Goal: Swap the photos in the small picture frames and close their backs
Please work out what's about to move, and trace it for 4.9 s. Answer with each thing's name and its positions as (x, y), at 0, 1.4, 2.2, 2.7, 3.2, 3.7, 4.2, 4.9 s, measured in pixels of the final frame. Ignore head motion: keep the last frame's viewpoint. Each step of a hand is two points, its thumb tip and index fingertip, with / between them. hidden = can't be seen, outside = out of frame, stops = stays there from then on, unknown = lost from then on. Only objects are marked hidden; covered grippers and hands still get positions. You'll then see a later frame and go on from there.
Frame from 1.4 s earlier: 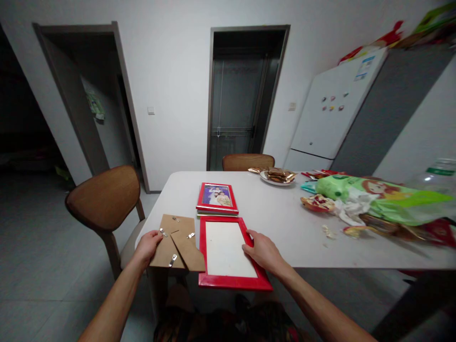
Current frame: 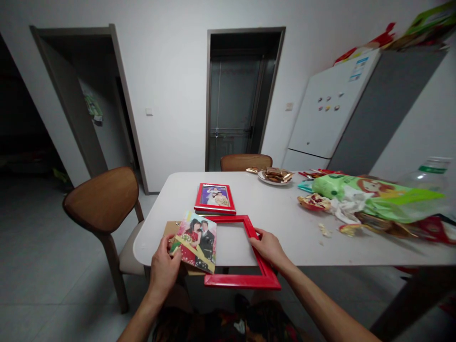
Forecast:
brown backing board with stand: (171, 239) (171, 239) (171, 239) (171, 239) (171, 239) (182, 245) (195, 233) (242, 246)
photo of couple in red dress and dark suit: (195, 241) (205, 219) (240, 246) (236, 245) (234, 247) (233, 248) (236, 247) hidden
left hand: (178, 247)/(175, 234) (197, 248)/(202, 227) (223, 271)/(221, 249) (227, 289)/(225, 259) (227, 289)/(225, 263) (180, 280)/(182, 251) (186, 260)/(186, 241) (234, 276)/(230, 257)
right hand: (253, 238)/(250, 229) (211, 218)/(217, 203) (250, 237)/(239, 226) (247, 232)/(238, 226) (245, 233)/(247, 230) (222, 241)/(220, 230) (205, 255)/(201, 236) (254, 269)/(247, 252)

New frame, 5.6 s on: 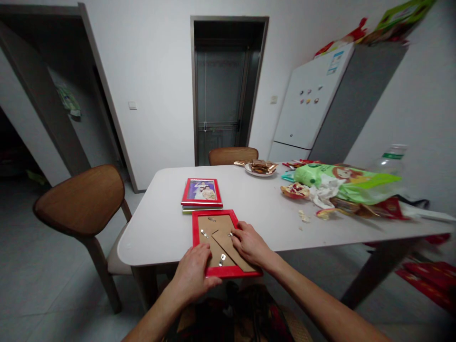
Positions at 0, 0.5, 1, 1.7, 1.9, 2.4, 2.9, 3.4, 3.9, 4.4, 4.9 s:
right hand: (233, 235)/(233, 239) (229, 232)/(224, 228) (212, 216)/(215, 218) (209, 229)/(207, 231) (206, 234)/(204, 237) (214, 244)/(209, 247) (225, 283)/(220, 268) (226, 282)/(219, 268) (229, 283)/(216, 260) (229, 282)/(216, 263) (234, 279)/(223, 257)

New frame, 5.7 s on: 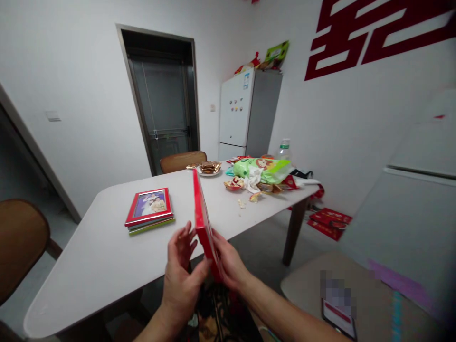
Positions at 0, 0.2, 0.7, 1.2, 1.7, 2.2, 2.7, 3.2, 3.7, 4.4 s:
red picture frame: (204, 226) (203, 205) (212, 206) stops
photo of couple in red dress and dark suit: hidden (204, 204) (212, 205) (212, 209) stops
red picture frame: (150, 205) (150, 205) (150, 205) (150, 205) (148, 219) (167, 245) (169, 262) (166, 263) stops
brown backing board with stand: hidden hidden hidden hidden hidden (58, 266) (138, 266) (136, 268) (137, 269) (130, 269)
purple wedding photo: (151, 203) (151, 203) (151, 203) (151, 203) (149, 217) hidden hidden hidden hidden hidden
left hand: (206, 257)/(186, 231) (204, 227)/(186, 208) (205, 221)/(200, 214) (167, 228)/(163, 223) (135, 230)/(138, 228) (165, 286)/(169, 257) (167, 310)/(168, 277) (158, 317)/(155, 298) (158, 318)/(155, 293) (156, 311)/(154, 287)
right hand: (210, 232)/(204, 228) (222, 207)/(219, 206) (229, 199)/(230, 197) (169, 212)/(170, 206) (144, 240)/(142, 234) (173, 225)/(175, 213) (186, 248)/(182, 238) (179, 242)/(176, 241) (146, 256)/(148, 257) (165, 267)/(156, 261)

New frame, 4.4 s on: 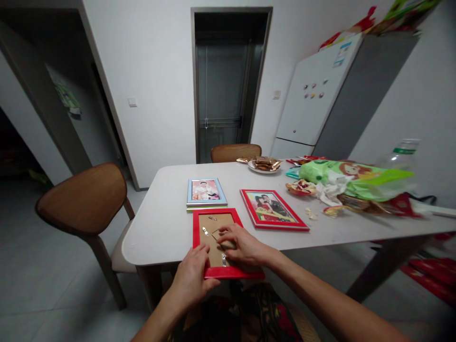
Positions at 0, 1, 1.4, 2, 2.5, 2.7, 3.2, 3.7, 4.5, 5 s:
brown backing board with stand: (221, 241) (210, 230) (166, 242) (156, 243) stops
purple wedding photo: hidden hidden (222, 239) (220, 227) (187, 234) (189, 240) (192, 241) (192, 222) (226, 238) (225, 240)
left hand: (214, 284)/(212, 262) (199, 236)/(194, 223) (154, 244)/(150, 233) (238, 258)/(235, 230) (173, 245)/(166, 229) (172, 256)/(166, 243) (188, 265)/(188, 242) (192, 235)/(190, 219) (214, 284)/(215, 252) (199, 283)/(203, 253)
right hand: (224, 249)/(214, 240) (218, 234)/(214, 219) (245, 236)/(243, 223) (237, 223)/(241, 207) (245, 229)/(245, 218) (246, 231)/(245, 223) (216, 235)/(213, 220) (205, 219)/(205, 209) (237, 224)/(228, 214) (232, 225)/(231, 216)

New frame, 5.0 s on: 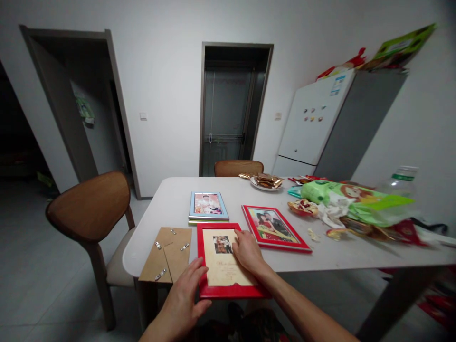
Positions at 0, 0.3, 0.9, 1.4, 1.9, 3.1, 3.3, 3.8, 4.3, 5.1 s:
red picture frame: (228, 259) (228, 259) (228, 259) (228, 259) (229, 259) (230, 260) (229, 259) (229, 260) (228, 261) (242, 234)
brown backing board with stand: (167, 254) (174, 254) (221, 263) (236, 256) (236, 259) (235, 259) (231, 259) (233, 262) (227, 257) hidden
left hand: (200, 300)/(206, 269) (157, 280)/(160, 256) (213, 293)/(213, 272) (226, 293)/(222, 276) (229, 301)/(222, 275) (227, 300)/(221, 275) (227, 301)/(221, 276) (227, 303)/(221, 272) (227, 305)/(219, 266) (247, 263)/(242, 252)
right hand: (235, 241)/(234, 231) (190, 263)/(189, 252) (244, 282)/(230, 262) (246, 275)/(237, 261) (242, 250)/(242, 255) (213, 251)/(210, 253) (212, 257)/(211, 257) (214, 257)/(210, 259) (221, 229)/(221, 231) (246, 247)/(236, 249)

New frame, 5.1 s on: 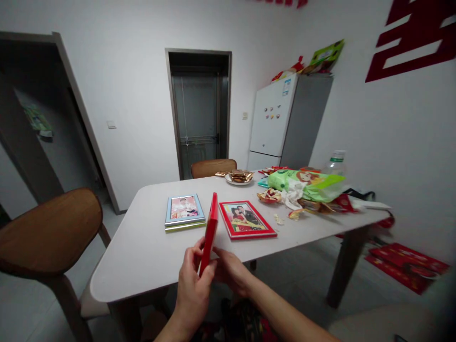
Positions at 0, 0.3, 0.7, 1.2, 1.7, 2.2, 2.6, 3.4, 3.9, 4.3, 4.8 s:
red picture frame: (210, 234) (228, 214) (249, 211) (247, 216) stops
purple wedding photo: hidden (229, 213) (250, 211) (247, 214) stops
light blue picture frame: (185, 209) (185, 209) (185, 209) (185, 209) (185, 208) (183, 225) (205, 259) (201, 261) stops
left hand: (212, 262)/(208, 252) (226, 226)/(213, 215) (242, 228)/(235, 223) (231, 229)/(224, 217) (188, 231)/(187, 228) (184, 235)/(179, 225) (207, 296)/(218, 277) (194, 309)/(194, 282) (192, 309)/(193, 292) (194, 307)/(193, 281) (192, 298)/(193, 277)
right hand: (216, 246)/(209, 250) (243, 218)/(241, 210) (261, 208)/(260, 204) (252, 204)/(252, 199) (191, 224)/(189, 219) (189, 238)/(184, 224) (219, 248)/(211, 242) (213, 247)/(211, 244) (201, 280)/(197, 281) (183, 261)/(182, 259) (190, 238)/(192, 236)

